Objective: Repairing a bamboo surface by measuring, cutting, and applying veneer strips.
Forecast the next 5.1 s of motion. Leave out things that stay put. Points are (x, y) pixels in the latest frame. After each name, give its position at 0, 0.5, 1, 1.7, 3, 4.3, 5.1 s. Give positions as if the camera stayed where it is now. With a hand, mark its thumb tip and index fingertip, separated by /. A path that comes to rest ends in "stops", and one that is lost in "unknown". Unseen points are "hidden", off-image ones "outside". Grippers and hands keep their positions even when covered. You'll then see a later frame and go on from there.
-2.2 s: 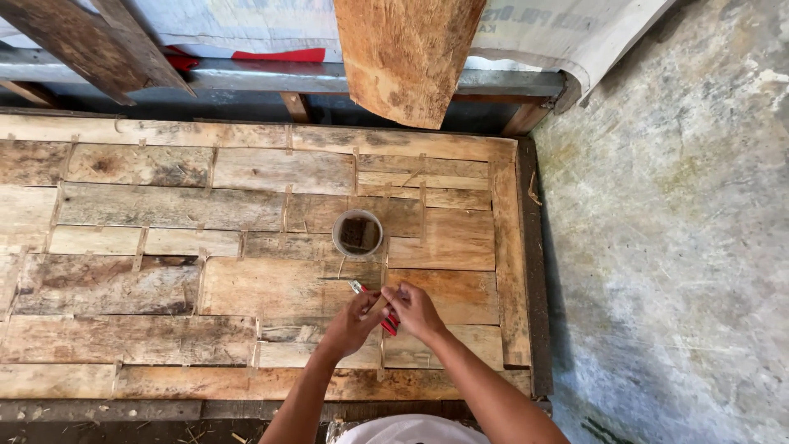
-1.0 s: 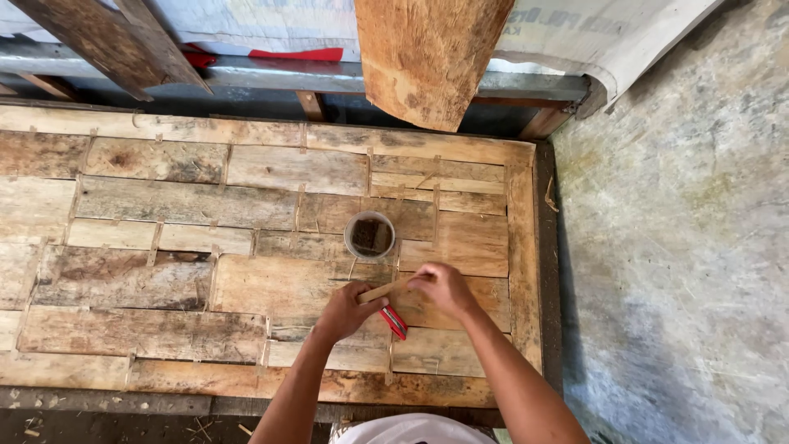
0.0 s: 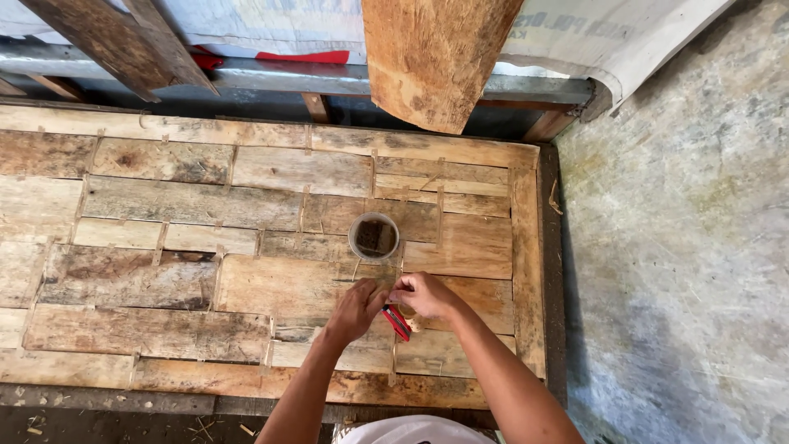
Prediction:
brown tape roll: (361, 292) (347, 286) (334, 280) stops
long perforated veneer tape strip: (404, 311) (411, 302) (388, 269) (383, 227) (377, 253) (388, 284) (468, 293)
left hand: (385, 293)/(379, 297) (361, 280)/(345, 277) (374, 251)/(371, 235) (373, 235)/(369, 245) (369, 265)/(367, 270) (374, 337)/(371, 343) (442, 337)/(438, 343)
right hand: (388, 294)/(393, 299) (409, 263)/(408, 265) (387, 242)/(390, 224) (390, 222)/(399, 229) (379, 234)/(393, 237) (390, 235)/(398, 240) (492, 249)/(495, 251)

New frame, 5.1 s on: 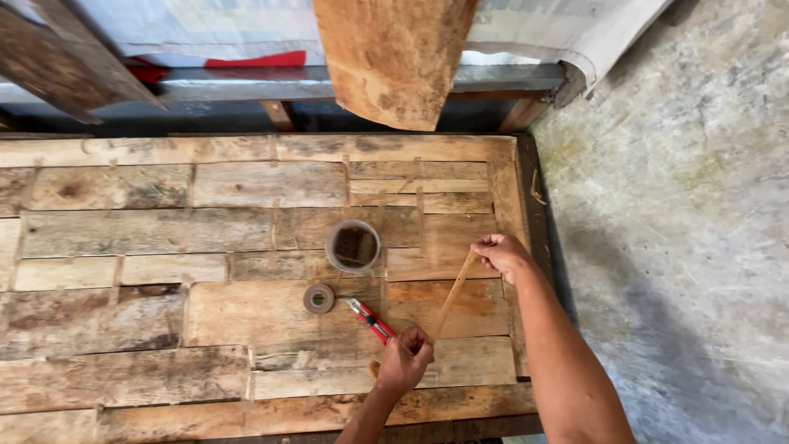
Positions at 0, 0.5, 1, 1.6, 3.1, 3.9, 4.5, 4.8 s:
long perforated veneer tape strip: (454, 294) (497, 270) (495, 245) (493, 245) (494, 252) (491, 253) (493, 261) (494, 261)
left hand: (430, 342)/(428, 350) (497, 304)/(499, 314) (505, 276)/(510, 286) (500, 276)/(505, 286) (486, 236)/(482, 213) (487, 241)/(482, 218) stops
right hand: (474, 246)/(477, 248) (507, 211)/(506, 213) (491, 192)/(496, 193) (490, 192)/(497, 191) (499, 183)/(501, 180) (491, 256)/(501, 259) (495, 279)/(506, 277) (502, 282)/(508, 277)

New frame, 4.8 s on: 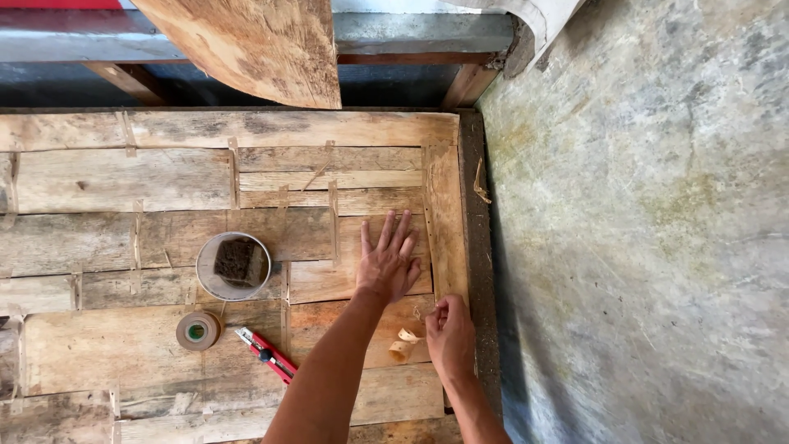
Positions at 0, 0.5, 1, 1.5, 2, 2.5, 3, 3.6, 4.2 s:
left hand: (417, 262)/(414, 230) (418, 257)/(428, 217) (420, 255)/(430, 220) (427, 249)/(430, 218) (435, 249)/(429, 213) (431, 243)/(428, 209) (428, 239)/(425, 206) (418, 238)/(417, 204) (417, 238)/(415, 208)
right hand: (432, 311)/(440, 305) (422, 319)/(432, 312) (427, 325)/(434, 319) (423, 324)/(432, 322) (431, 315)/(441, 317) (429, 198)/(440, 187) (425, 186)/(443, 184) (436, 210)/(444, 211) (423, 206)/(442, 201)

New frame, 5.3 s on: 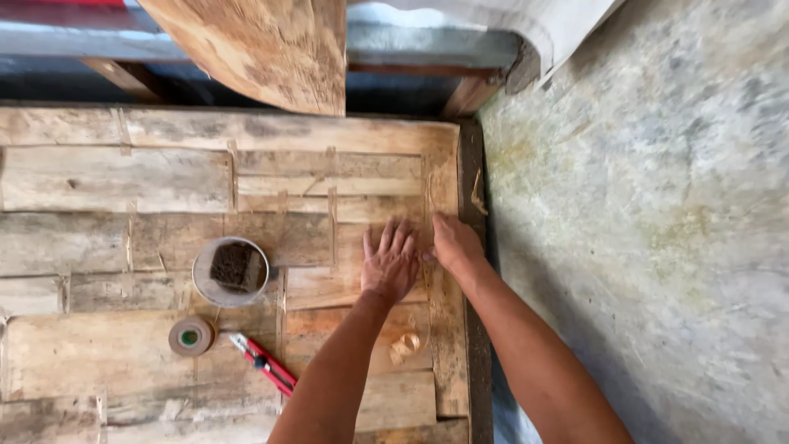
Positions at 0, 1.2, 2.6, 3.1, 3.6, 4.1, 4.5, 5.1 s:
long perforated veneer tape strip: (433, 284) (433, 284) (428, 311) stops
left hand: (417, 264)/(413, 233) (419, 261)/(415, 232) (434, 287)/(424, 246) (436, 288)/(426, 245) (438, 299)/(426, 244) (435, 315)/(424, 243) (434, 316)/(424, 241) (427, 300)/(423, 239)
right hand: (434, 252)/(439, 227) (434, 273)/(438, 236) (426, 347)/(439, 346) (430, 349)/(441, 350) (429, 348)/(442, 353) (446, 326)/(453, 321) (424, 291)/(441, 292) (422, 287)/(443, 291)

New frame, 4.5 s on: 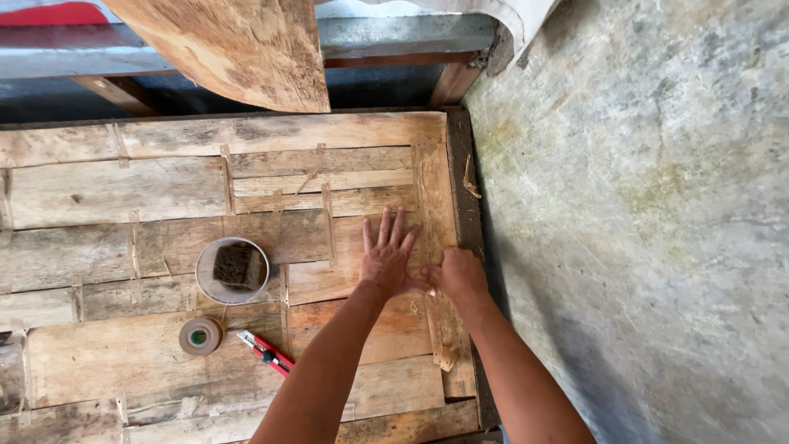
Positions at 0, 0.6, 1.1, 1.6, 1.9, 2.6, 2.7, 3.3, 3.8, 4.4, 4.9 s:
long perforated veneer tape strip: (433, 296) (433, 296) (433, 296) (433, 296) (433, 296) (433, 296) (429, 299) (426, 301) (429, 301) (431, 297) (425, 261)
left hand: (433, 293)/(418, 219) (425, 277)/(416, 217) (416, 265)/(416, 218) (417, 272)/(417, 223) (416, 268)/(417, 219) (428, 317)/(420, 321) (437, 338)/(423, 346) (436, 349)/(433, 358) (446, 352)/(444, 356) (452, 351)/(449, 356) (500, 372)/(494, 365)
right hand: (422, 269)/(438, 268) (420, 265)/(441, 267) (422, 276)/(442, 263) (427, 283)/(444, 258) (426, 288)/(441, 254) (430, 266)/(440, 264) (428, 295)/(443, 258) (430, 289)/(441, 276) (424, 287)/(442, 265) (421, 284)/(440, 283) (419, 282)/(438, 280)

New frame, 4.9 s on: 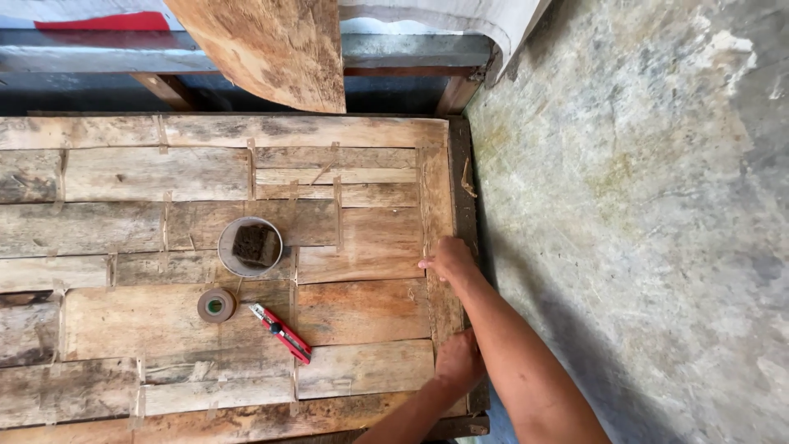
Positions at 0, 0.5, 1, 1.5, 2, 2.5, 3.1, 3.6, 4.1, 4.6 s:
short perforated veneer tape strip: hidden (392, 313) (349, 325) (355, 328) (316, 331) (267, 316) (255, 264) (270, 225) (279, 225) (258, 241)
left hand: (491, 346)/(485, 341) (398, 314)/(399, 320) (347, 314)/(348, 322) (355, 319)/(354, 328) (311, 321)/(312, 323) (264, 329)/(262, 301) (243, 299)/(252, 312) (252, 271)/(258, 286) stops
right hand: (419, 264)/(438, 264) (420, 272)/(443, 257) (407, 302)/(404, 292) (422, 293)/(426, 285) (335, 300)/(334, 294) (264, 315)/(264, 322) (251, 253)/(253, 245) (277, 239)/(294, 244) (271, 245)/(295, 247) (261, 258)/(280, 254)

